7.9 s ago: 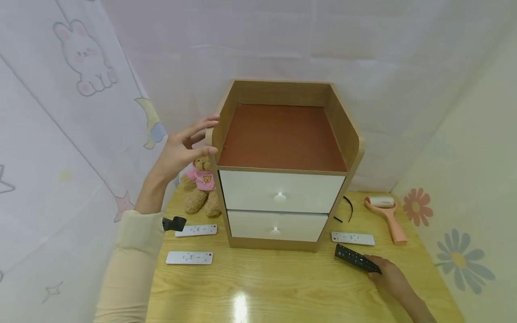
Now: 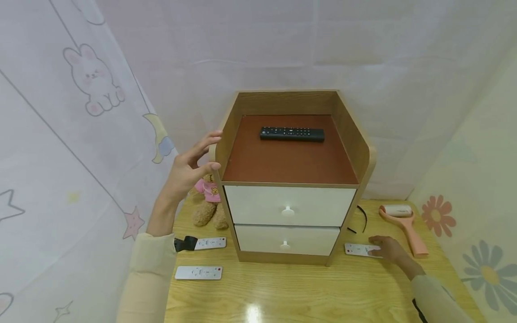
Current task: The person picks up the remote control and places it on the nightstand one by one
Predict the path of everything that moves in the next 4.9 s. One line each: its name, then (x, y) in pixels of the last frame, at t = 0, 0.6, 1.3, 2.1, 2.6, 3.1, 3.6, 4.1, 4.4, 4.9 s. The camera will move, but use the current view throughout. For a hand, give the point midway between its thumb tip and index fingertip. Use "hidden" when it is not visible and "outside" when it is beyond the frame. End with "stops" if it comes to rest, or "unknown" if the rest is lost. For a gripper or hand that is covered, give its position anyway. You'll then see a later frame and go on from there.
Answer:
white remote control: (368, 250) (366, 253) (370, 242) (378, 217) (387, 201) (400, 180) (410, 157) (414, 139) (413, 123) (395, 109)
right hand: (363, 247) (366, 255) (373, 246) (382, 224) (391, 209) (407, 191) (418, 169) (424, 150) (422, 135) (406, 119)

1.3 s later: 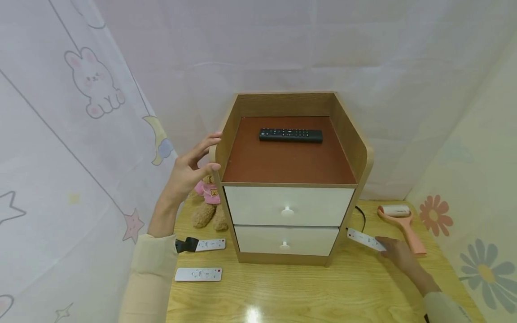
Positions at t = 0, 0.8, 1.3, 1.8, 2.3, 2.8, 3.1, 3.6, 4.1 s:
white remote control: (368, 241) (377, 217) (385, 201) (397, 180) (406, 157) (411, 139) (409, 124) (392, 110) (364, 99)
right hand: (372, 246) (381, 224) (389, 208) (405, 191) (415, 169) (420, 150) (419, 135) (403, 120) (375, 108)

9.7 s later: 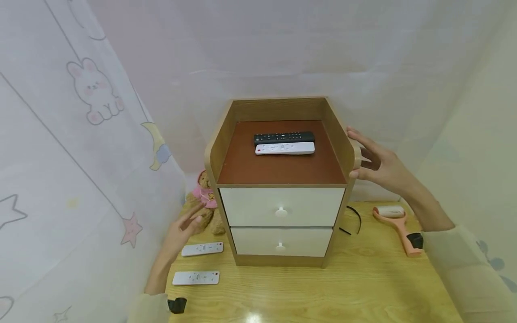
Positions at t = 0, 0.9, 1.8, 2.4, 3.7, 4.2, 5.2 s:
white remote control: (196, 278) (197, 277) (198, 275) (201, 275) (185, 229) (176, 213) (165, 174)
left hand: (194, 211) (188, 267) (182, 280) (182, 281) (168, 242) (159, 227) (147, 191)

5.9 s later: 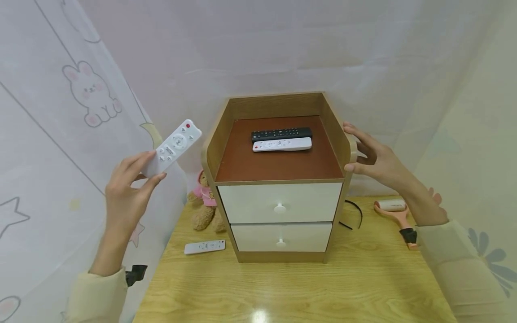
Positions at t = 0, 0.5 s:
white remote control: (171, 149) (188, 135)
left hand: (152, 166) (166, 153)

